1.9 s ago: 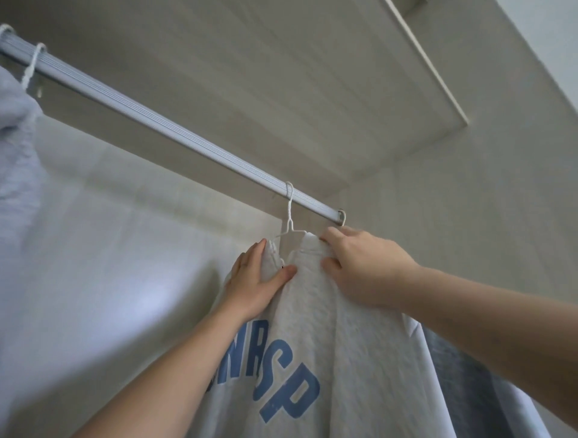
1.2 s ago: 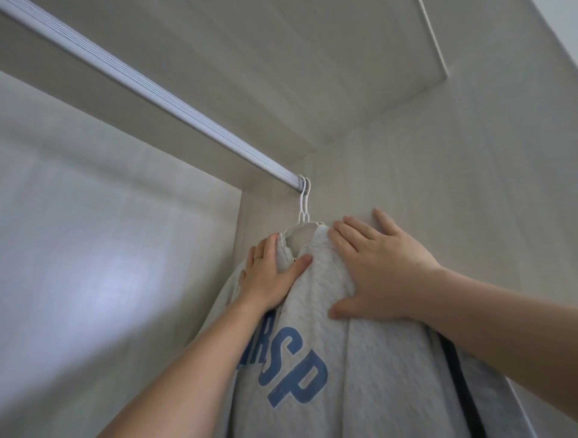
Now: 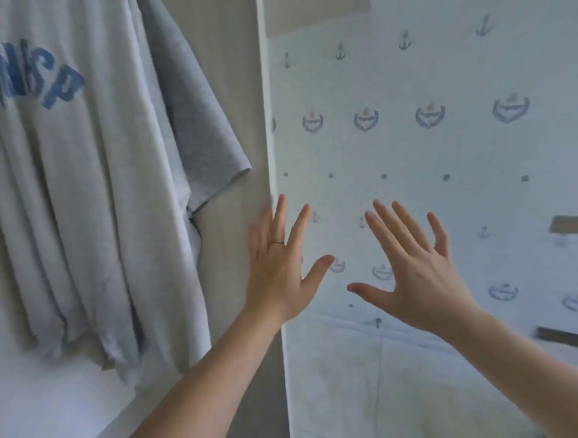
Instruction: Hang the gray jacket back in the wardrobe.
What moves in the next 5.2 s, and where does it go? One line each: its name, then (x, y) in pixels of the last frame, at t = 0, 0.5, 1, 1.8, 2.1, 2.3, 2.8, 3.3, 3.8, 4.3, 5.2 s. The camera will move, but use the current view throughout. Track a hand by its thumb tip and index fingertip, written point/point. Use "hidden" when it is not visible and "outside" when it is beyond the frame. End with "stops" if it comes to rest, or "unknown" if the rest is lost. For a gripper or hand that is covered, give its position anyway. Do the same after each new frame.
left hand: (330, 251)/(306, 204) outside/(538, 376) outside outside outside outside outside outside outside outside (519, 310)/(519, 312)
right hand: (349, 283)/(369, 215) outside outside outside outside outside outside outside outside outside outside

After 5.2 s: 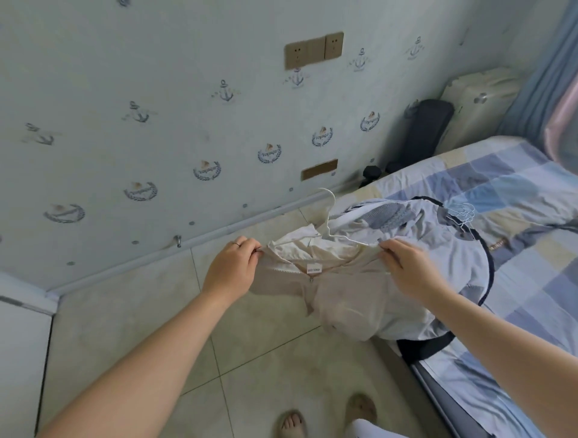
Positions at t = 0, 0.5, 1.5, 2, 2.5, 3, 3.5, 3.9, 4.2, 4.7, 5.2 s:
gray hooded zip jacket: (334, 294) (288, 401) hidden hidden hidden hidden hidden hidden hidden hidden hidden
left hand: (256, 251)/(257, 251) (177, 384)/(179, 376) unknown
right hand: (384, 253)/(379, 249) (374, 341)/(363, 334) unknown

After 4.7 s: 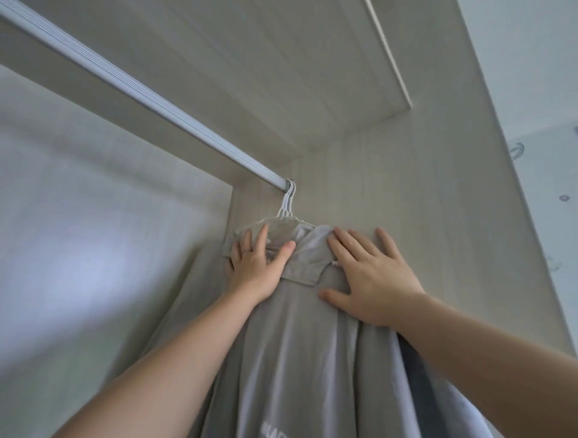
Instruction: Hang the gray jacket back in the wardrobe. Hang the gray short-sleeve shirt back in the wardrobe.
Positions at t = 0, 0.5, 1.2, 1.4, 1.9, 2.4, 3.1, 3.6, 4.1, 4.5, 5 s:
gray hooded zip jacket: (303, 348) outside stops
left hand: (290, 242)/(266, 224) (567, 426)/(483, 325) unknown
right hand: (317, 287)/(328, 230) outside/(576, 425) unknown

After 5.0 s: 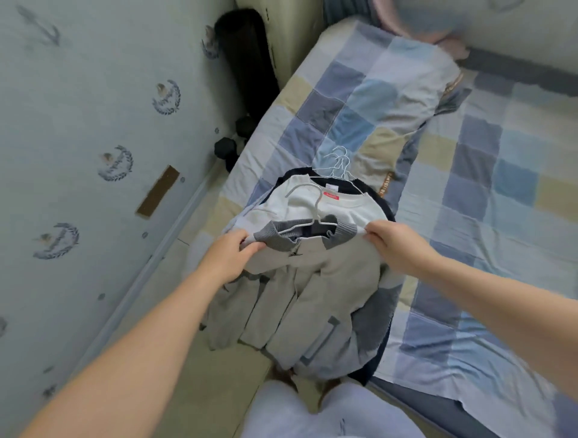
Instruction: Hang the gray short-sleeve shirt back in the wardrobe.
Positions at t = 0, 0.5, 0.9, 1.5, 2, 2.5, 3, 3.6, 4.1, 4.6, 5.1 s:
gray jacket with dark collar and ribbed sleeves: (307, 303) (276, 391) outside outside hidden hidden hidden hidden hidden hidden hidden
left hand: (262, 242)/(246, 251) (159, 370)/(151, 402) outside outside unknown
right hand: (367, 234)/(370, 242) (314, 311)/(315, 314) outside outside unknown

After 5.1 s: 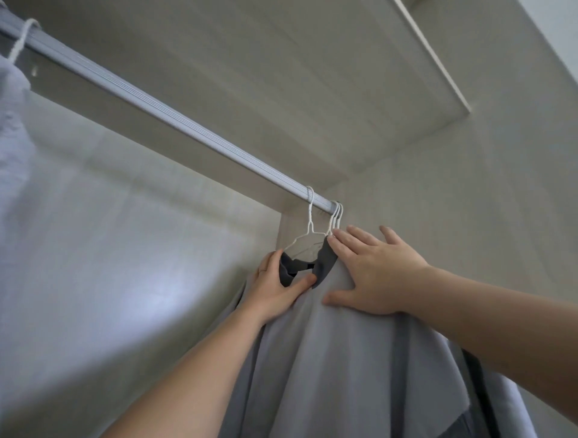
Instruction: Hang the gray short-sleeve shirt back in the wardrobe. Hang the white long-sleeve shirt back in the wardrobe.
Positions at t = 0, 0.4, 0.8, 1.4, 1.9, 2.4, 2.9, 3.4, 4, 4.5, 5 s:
gray jacket with dark collar and ribbed sleeves: (339, 361) (360, 368) (343, 410) outside stops
left hand: (312, 275)/(284, 248) (333, 284)/(307, 258) (332, 291)/(293, 264) unknown
right hand: (320, 292)/(328, 229) (337, 317)/(346, 243) (362, 322)/(366, 256) unknown

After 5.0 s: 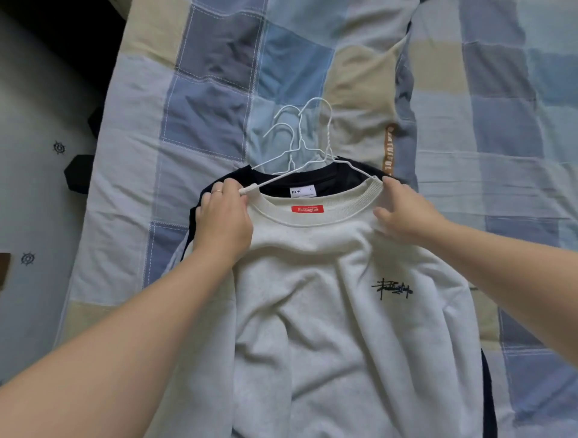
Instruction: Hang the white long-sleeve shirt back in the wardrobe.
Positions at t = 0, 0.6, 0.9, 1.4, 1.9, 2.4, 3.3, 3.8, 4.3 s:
white long-sleeve sweatshirt: (316, 321) outside outside hidden hidden hidden hidden hidden hidden
left hand: (239, 195)/(237, 195) (161, 322)/(154, 334) unknown
right hand: (377, 208)/(384, 178) outside unknown

